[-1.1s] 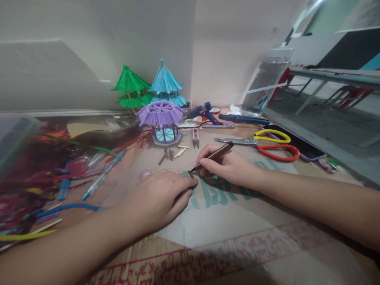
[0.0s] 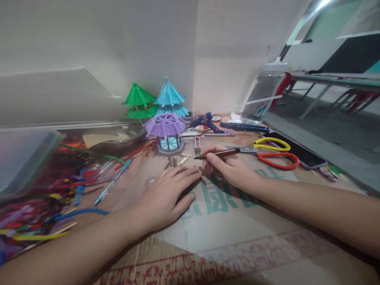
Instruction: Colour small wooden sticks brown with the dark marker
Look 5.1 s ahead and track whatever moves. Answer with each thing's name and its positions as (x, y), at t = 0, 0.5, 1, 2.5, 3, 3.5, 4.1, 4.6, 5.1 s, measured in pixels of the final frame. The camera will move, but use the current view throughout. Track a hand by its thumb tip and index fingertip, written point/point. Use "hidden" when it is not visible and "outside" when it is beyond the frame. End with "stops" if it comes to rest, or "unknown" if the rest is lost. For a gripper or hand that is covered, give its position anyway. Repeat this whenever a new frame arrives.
dark brown marker: (217, 154) (218, 155) (217, 156) (239, 237) (246, 269) (240, 249) (213, 168) stops
left hand: (192, 194)/(202, 176) (191, 189)/(195, 187) (183, 182)/(183, 185) outside unknown
right hand: (206, 154)/(202, 157) (206, 154)/(202, 159) (206, 156)/(203, 158) outside/(231, 274) unknown

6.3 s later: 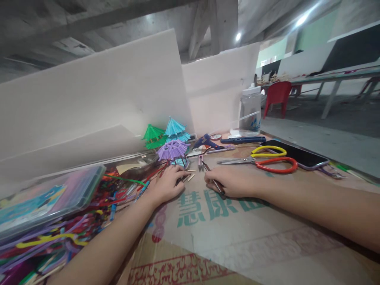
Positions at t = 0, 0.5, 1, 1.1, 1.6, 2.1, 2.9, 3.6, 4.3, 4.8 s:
dark brown marker: (213, 178) (212, 178) (213, 179) (213, 180) (214, 180) (213, 179) (214, 180) (213, 179) (218, 168) (224, 178)
small pale wooden stick: (191, 177) (191, 177) (191, 177) (191, 177) (192, 178) hidden hidden (194, 187) (198, 214) (194, 210)
left hand: (181, 183)/(191, 174) (183, 180)/(192, 174) (188, 178)/(186, 178) (187, 178)/(185, 179) (189, 178)/(186, 179) (199, 186)/(195, 187) (195, 183)/(197, 179) (196, 194)/(196, 186) (208, 221)/(202, 204) (204, 214)/(200, 203)
right hand: (218, 187)/(216, 190) (222, 187)/(217, 189) (223, 186)/(217, 188) (223, 187)/(217, 189) (224, 187)/(217, 189) (224, 187)/(216, 190) (222, 187)/(215, 190) (219, 188)/(215, 190) (209, 166)/(201, 174) (205, 185)/(212, 180)

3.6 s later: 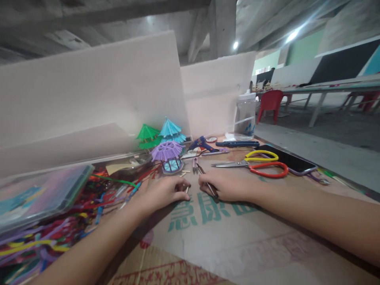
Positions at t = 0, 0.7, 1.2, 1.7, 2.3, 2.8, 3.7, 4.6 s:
dark brown marker: (207, 182) (212, 170) (218, 181) (216, 191) (215, 189) (214, 190) (215, 193) (214, 193)
small pale wooden stick: (188, 190) (197, 215) (195, 210) (192, 204) stops
left hand: (189, 197)/(189, 189) (200, 225)/(195, 207) (197, 218)/(193, 206) (194, 212)/(190, 204) (194, 212)/(190, 198) (195, 212)/(191, 200) (191, 211)/(189, 199) (191, 211)/(188, 200)
right hand: (213, 191)/(209, 193) (203, 168)/(195, 176) (199, 188)/(206, 183) (197, 199)/(199, 193) (196, 195)/(199, 191) (195, 195)/(198, 191) (194, 200)/(199, 196) (195, 203)/(199, 198)

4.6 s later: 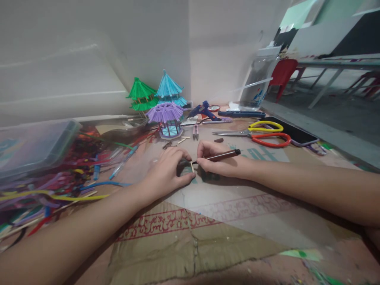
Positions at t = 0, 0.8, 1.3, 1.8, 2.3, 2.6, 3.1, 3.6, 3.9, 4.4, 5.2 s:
dark brown marker: (217, 157) (216, 158) (215, 160) (215, 161) (215, 162) (215, 163) (215, 162) (214, 159) (213, 160) (218, 155) (219, 148)
right hand: (196, 165)/(201, 160) (196, 167)/(202, 163) (196, 169)/(202, 166) (195, 170)/(201, 167) (195, 172)/(200, 169) (195, 174)/(200, 172) (194, 174)/(200, 170) (193, 167)/(201, 164) (194, 168)/(200, 165) (195, 160)/(201, 158) (197, 145)/(197, 147)

